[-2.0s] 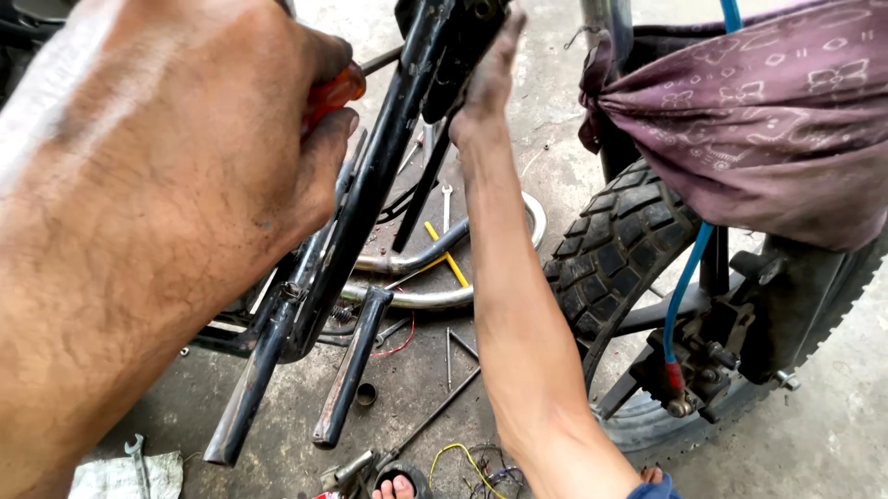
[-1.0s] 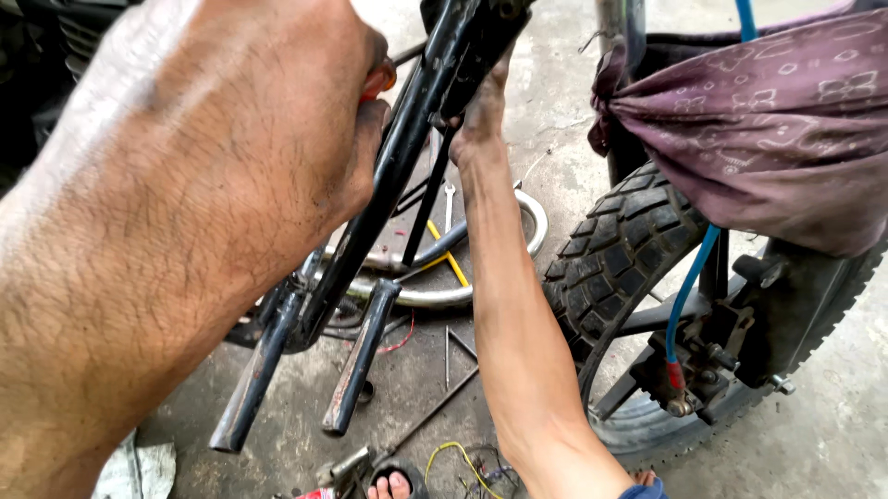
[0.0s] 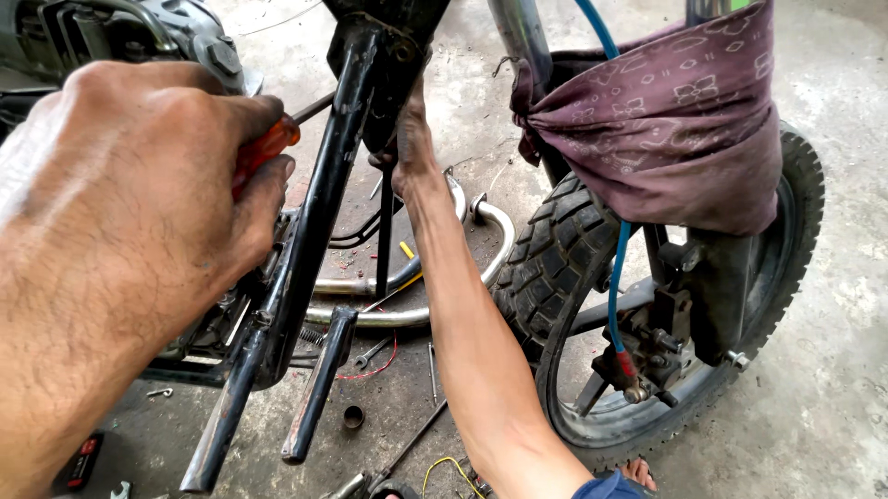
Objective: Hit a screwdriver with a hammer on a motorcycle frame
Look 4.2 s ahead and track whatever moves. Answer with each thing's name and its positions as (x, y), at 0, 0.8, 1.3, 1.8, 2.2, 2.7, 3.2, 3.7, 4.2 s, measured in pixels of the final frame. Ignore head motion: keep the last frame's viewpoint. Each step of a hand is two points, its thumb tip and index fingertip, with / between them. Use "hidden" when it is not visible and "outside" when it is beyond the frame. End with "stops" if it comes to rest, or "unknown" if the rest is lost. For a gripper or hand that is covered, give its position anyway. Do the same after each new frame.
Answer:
red-handled screwdriver: (273, 137) (273, 129) (279, 118) (255, 121) (229, 127) hidden hidden hidden (362, 178)
black-handled claw hammer: (386, 215) (386, 207) (386, 208) (381, 201) (388, 189) (409, 173) (396, 173) (394, 214) (384, 202)
left hand: (286, 156)/(269, 132) (282, 137)/(233, 162) (119, 135)/(84, 162) (110, 126)/(83, 167) (290, 159)/(265, 206) (363, 194)/(341, 198) (325, 225)/(337, 169) (315, 221)/(324, 220) (340, 210)/(332, 204)
right hand: (439, 77)/(389, 97) (423, 69)/(388, 97) (422, 66)/(402, 81) (423, 68)/(417, 70) (459, 73)/(414, 117) (470, 74)/(425, 119) (460, 74)/(408, 108) (443, 75)/(388, 100) (441, 68)/(435, 65)

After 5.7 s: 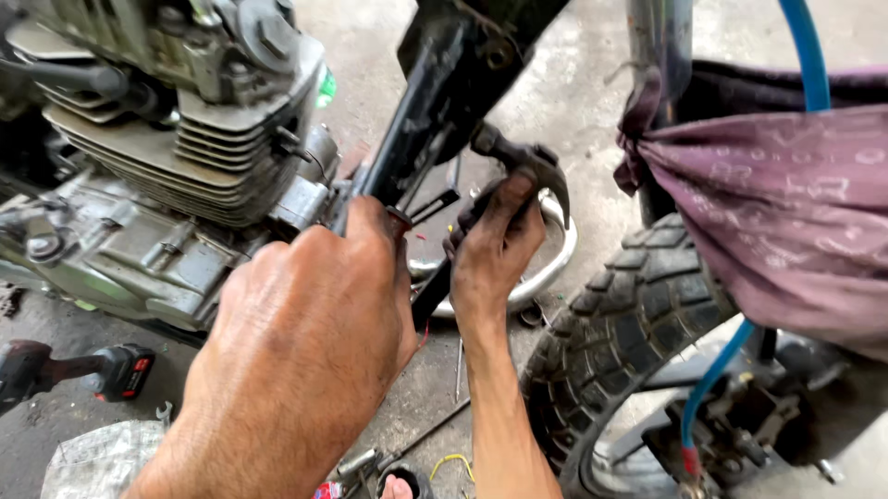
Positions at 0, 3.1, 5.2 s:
black-handled claw hammer: (479, 222) (528, 285) (605, 429)
left hand: (381, 268)/(359, 247) (422, 389)/(412, 374) outside
right hand: (523, 174)/(487, 206) (536, 288)/(500, 258) (653, 450)/(580, 433)

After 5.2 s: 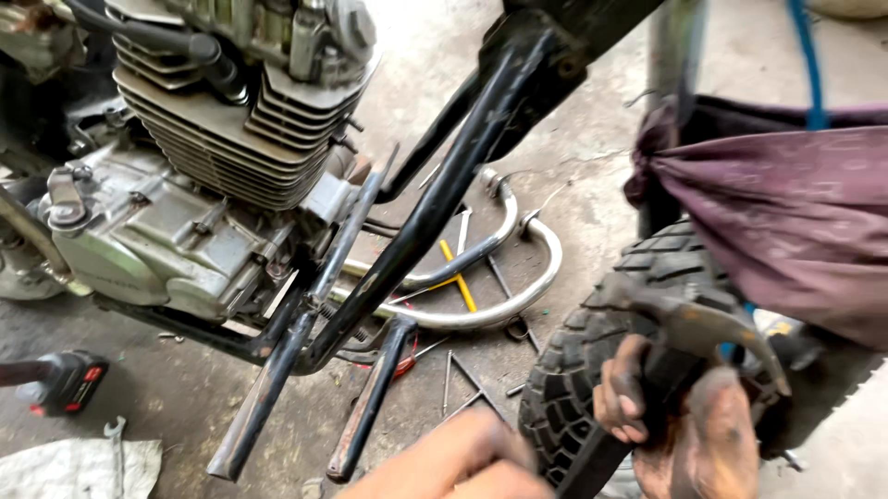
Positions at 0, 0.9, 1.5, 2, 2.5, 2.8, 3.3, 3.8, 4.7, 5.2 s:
black-handled claw hammer: (666, 381) outside outside outside outside (791, 396) outside outside (777, 357) outside
metal socket wrench: hidden (758, 231) (640, 199) (636, 176) (638, 179) (644, 171) (648, 173) (653, 167) stops
left hand: outside (725, 250)/(850, 213) (719, 184)/(655, 188) (643, 91)/(622, 189) (648, 85)/(623, 183) (652, 88)/(628, 179) (648, 81)/(629, 181) (709, 132)/(640, 168) (669, 99)/(641, 167) (713, 142)/(643, 163)
right hand: (724, 385)/(632, 394) outside outside outside/(756, 439) outside/(793, 452) (842, 384)/(724, 374) outside/(774, 414) outside (789, 369)/(710, 394) outside

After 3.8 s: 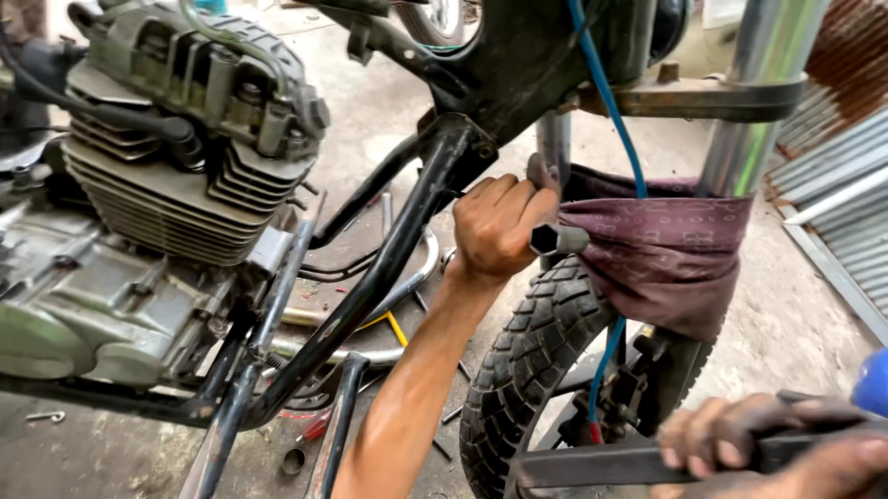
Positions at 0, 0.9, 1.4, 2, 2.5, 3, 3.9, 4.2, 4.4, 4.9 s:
black-handled claw hammer: (735, 457) (628, 340) (741, 439) (760, 382) (646, 415) (689, 373) (610, 341) (687, 387) (754, 427) (723, 462)
metal socket wrench: (545, 222) (547, 220) (546, 218) (555, 214) (554, 218) (556, 219) (553, 222) (555, 222) (557, 223) (571, 255)
left hand: (575, 202)/(537, 221) (550, 179)/(537, 221) (578, 207)/(538, 217) (579, 192)/(543, 217) (575, 201)/(541, 225) (556, 181)/(540, 220) (560, 188)/(541, 218) (579, 201)/(547, 217) (583, 201)/(556, 220) (568, 203)/(562, 250)
right hand: (842, 447)/(719, 428) (633, 345)/(595, 372) (815, 404)/(751, 383) (627, 330)/(579, 372) (635, 357)/(615, 392) (604, 321)/(572, 366) (620, 410)/(650, 452) unknown

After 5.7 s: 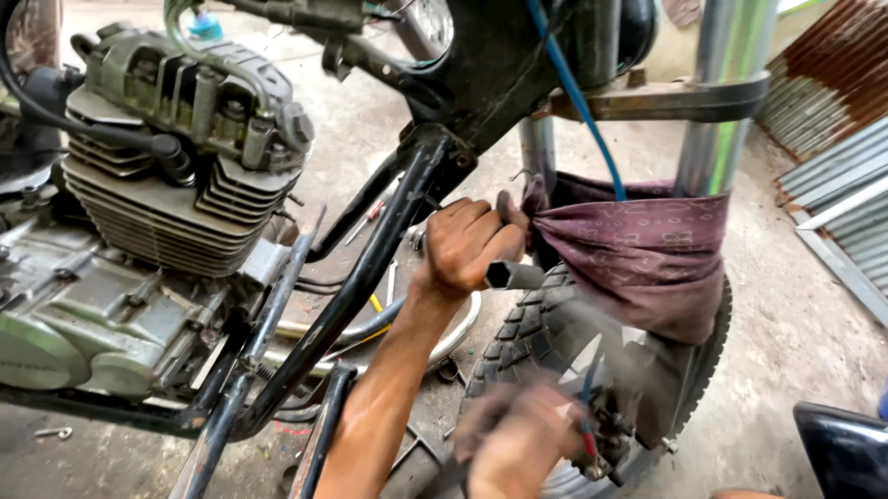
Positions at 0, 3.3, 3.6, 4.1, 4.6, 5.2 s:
black-handled claw hammer: (555, 388) (559, 368) (769, 439) (634, 375) (614, 380) (606, 379)
metal socket wrench: (509, 256) (529, 260) (529, 299) (535, 290) (539, 278) (399, 386)
left hand: (507, 196)/(500, 252) (522, 196)/(516, 256) (530, 239)/(523, 286) (533, 236)/(523, 289) (559, 267)/(539, 274) (397, 403)/(404, 396)
right hand: (587, 414)/(527, 411) (532, 381)/(513, 391) (762, 456)/(686, 428) (654, 371)/(592, 382) (641, 379)/(587, 381) (627, 366)/(581, 379)

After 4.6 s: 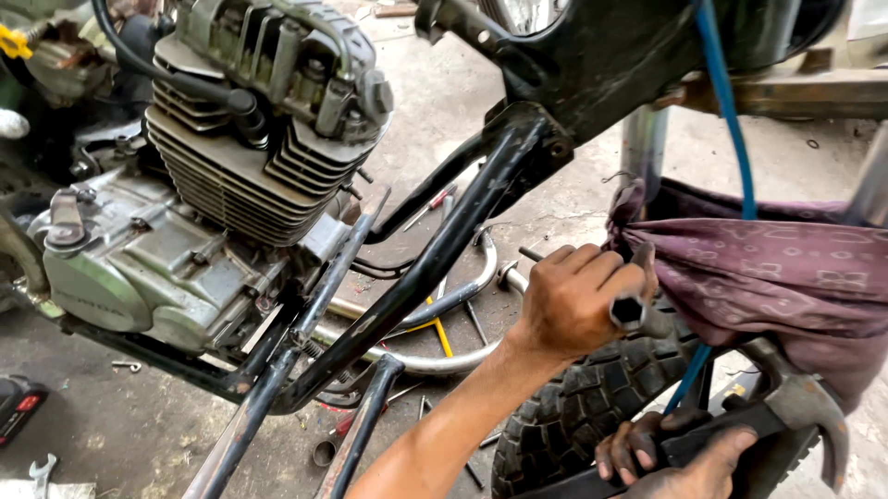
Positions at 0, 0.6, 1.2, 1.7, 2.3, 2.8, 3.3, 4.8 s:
red-handled screwdriver: hidden hidden hidden hidden (420, 433) (476, 395) (491, 401) (501, 287)
black-handled claw hammer: (708, 437) (701, 436) (688, 435) (662, 436) (690, 435) (685, 436) (695, 428) (749, 466)
metal socket wrench: (631, 298) (440, 383) hidden hidden hidden hidden hidden hidden
left hand: (664, 290)/(630, 293) (436, 401)/(444, 395) (291, 461)/(309, 442) (358, 442)/(354, 420) (423, 443)/(416, 428) (475, 421)/(473, 395) (494, 431)/(483, 380) (526, 311)/(505, 267)
right hand: (748, 444)/(670, 430) (736, 426)/(666, 428) (720, 413)/(665, 422) (703, 408)/(656, 415) (714, 404)/(665, 414) (704, 405)/(665, 415) (682, 406)/(649, 428) outside/(648, 406)

